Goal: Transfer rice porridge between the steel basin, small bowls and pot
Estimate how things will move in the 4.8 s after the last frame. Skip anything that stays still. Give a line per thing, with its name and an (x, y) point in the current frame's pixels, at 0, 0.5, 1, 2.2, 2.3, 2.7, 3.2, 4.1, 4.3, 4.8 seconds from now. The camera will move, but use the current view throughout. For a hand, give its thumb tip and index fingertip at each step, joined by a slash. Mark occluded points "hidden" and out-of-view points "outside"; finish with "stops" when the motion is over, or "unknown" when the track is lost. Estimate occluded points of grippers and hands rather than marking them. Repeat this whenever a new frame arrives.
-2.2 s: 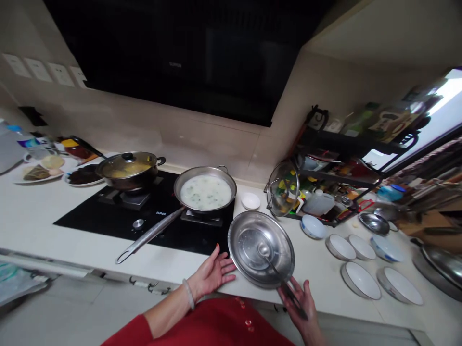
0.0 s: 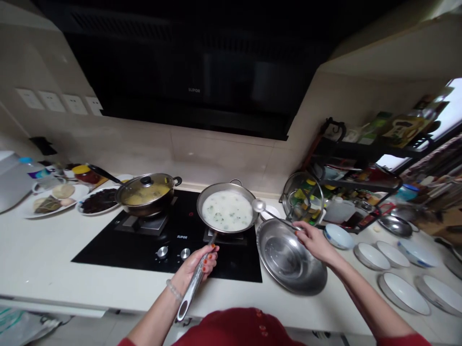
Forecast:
steel ladle: (274, 215) (252, 217) (262, 216) (266, 217) (259, 216) (251, 219) (266, 218) (299, 261) (304, 250) (256, 214)
right hand: (295, 231)/(291, 228) (268, 222)/(263, 222) (284, 221)/(279, 220) (286, 231)/(278, 224) (277, 231)/(270, 225) (271, 224)/(265, 223) (288, 226)/(284, 224) (329, 297)/(314, 280) (323, 266)/(316, 260) (272, 229)/(265, 223)

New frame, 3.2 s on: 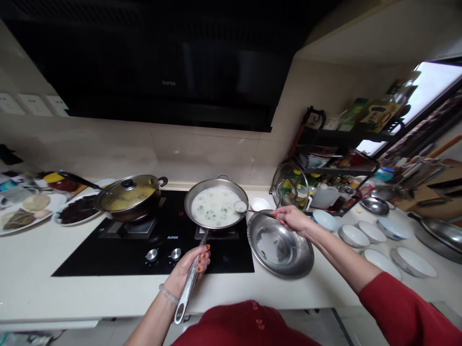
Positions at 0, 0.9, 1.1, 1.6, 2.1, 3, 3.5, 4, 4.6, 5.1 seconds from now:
steel ladle: (253, 210) (287, 248) (291, 237) (245, 208) (241, 211) (284, 242) (271, 239) (270, 230) (243, 210) (239, 213)
right hand: (274, 217)/(270, 215) (315, 278)/(302, 264) (308, 250)/(302, 245) (260, 221)/(254, 215) (259, 216)/(254, 214) (307, 255)/(299, 253) (300, 266)/(283, 250) (294, 253)/(283, 242) (261, 220)/(254, 215) (257, 217)/(253, 216)

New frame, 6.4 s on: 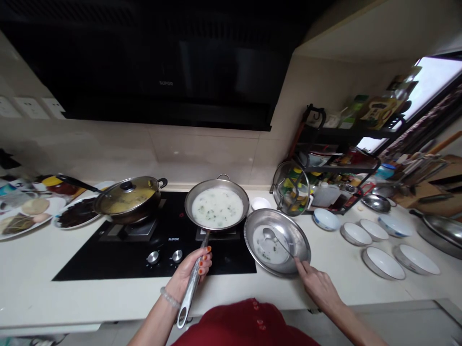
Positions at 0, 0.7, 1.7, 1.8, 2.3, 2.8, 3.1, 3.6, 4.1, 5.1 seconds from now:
steel ladle: (281, 243) (257, 208) (243, 211) (243, 212) (267, 211) (285, 241) (290, 230) (285, 223) (241, 211) (243, 215)
right hand: (312, 275)/(294, 260) (277, 219)/(271, 215) (259, 217)/(256, 214) (260, 217)/(258, 215) (292, 221)/(286, 217) (310, 260)/(301, 254) (324, 270)/(308, 254) (305, 245)/(301, 240) (255, 222)/(249, 218) (262, 220)/(259, 218)

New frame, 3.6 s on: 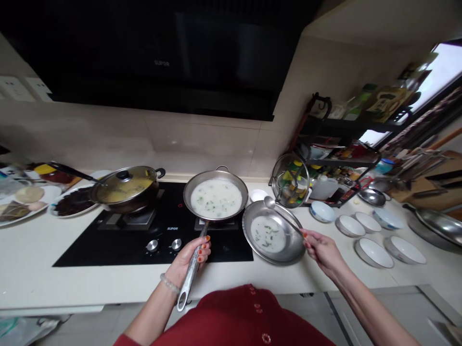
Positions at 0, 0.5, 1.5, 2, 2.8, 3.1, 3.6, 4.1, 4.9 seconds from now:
steel ladle: (284, 214) (240, 202) (242, 206) (271, 216) (290, 234) (264, 208) (233, 207) (238, 206) (277, 223)
right hand: (302, 236)/(298, 231) (253, 213)/(248, 209) (261, 211)/(258, 209) (296, 227)/(290, 224) (311, 252)/(305, 247) (284, 224)/(279, 219) (248, 213)/(244, 214) (257, 211)/(255, 210) (301, 232)/(296, 231)

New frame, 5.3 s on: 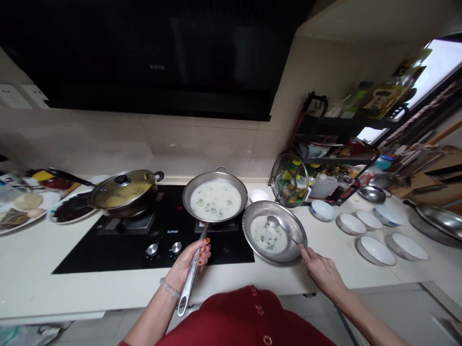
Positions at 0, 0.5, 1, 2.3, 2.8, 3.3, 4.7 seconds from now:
steel ladle: (285, 232) (256, 203) (238, 205) (276, 221) (289, 225) (255, 206) (239, 208)
right hand: (315, 261)/(299, 247) (275, 213)/(269, 209) (254, 209)/(249, 210) (303, 231)/(296, 228) (320, 262)/(304, 247) (276, 219)/(270, 216) (258, 213)/(256, 213)

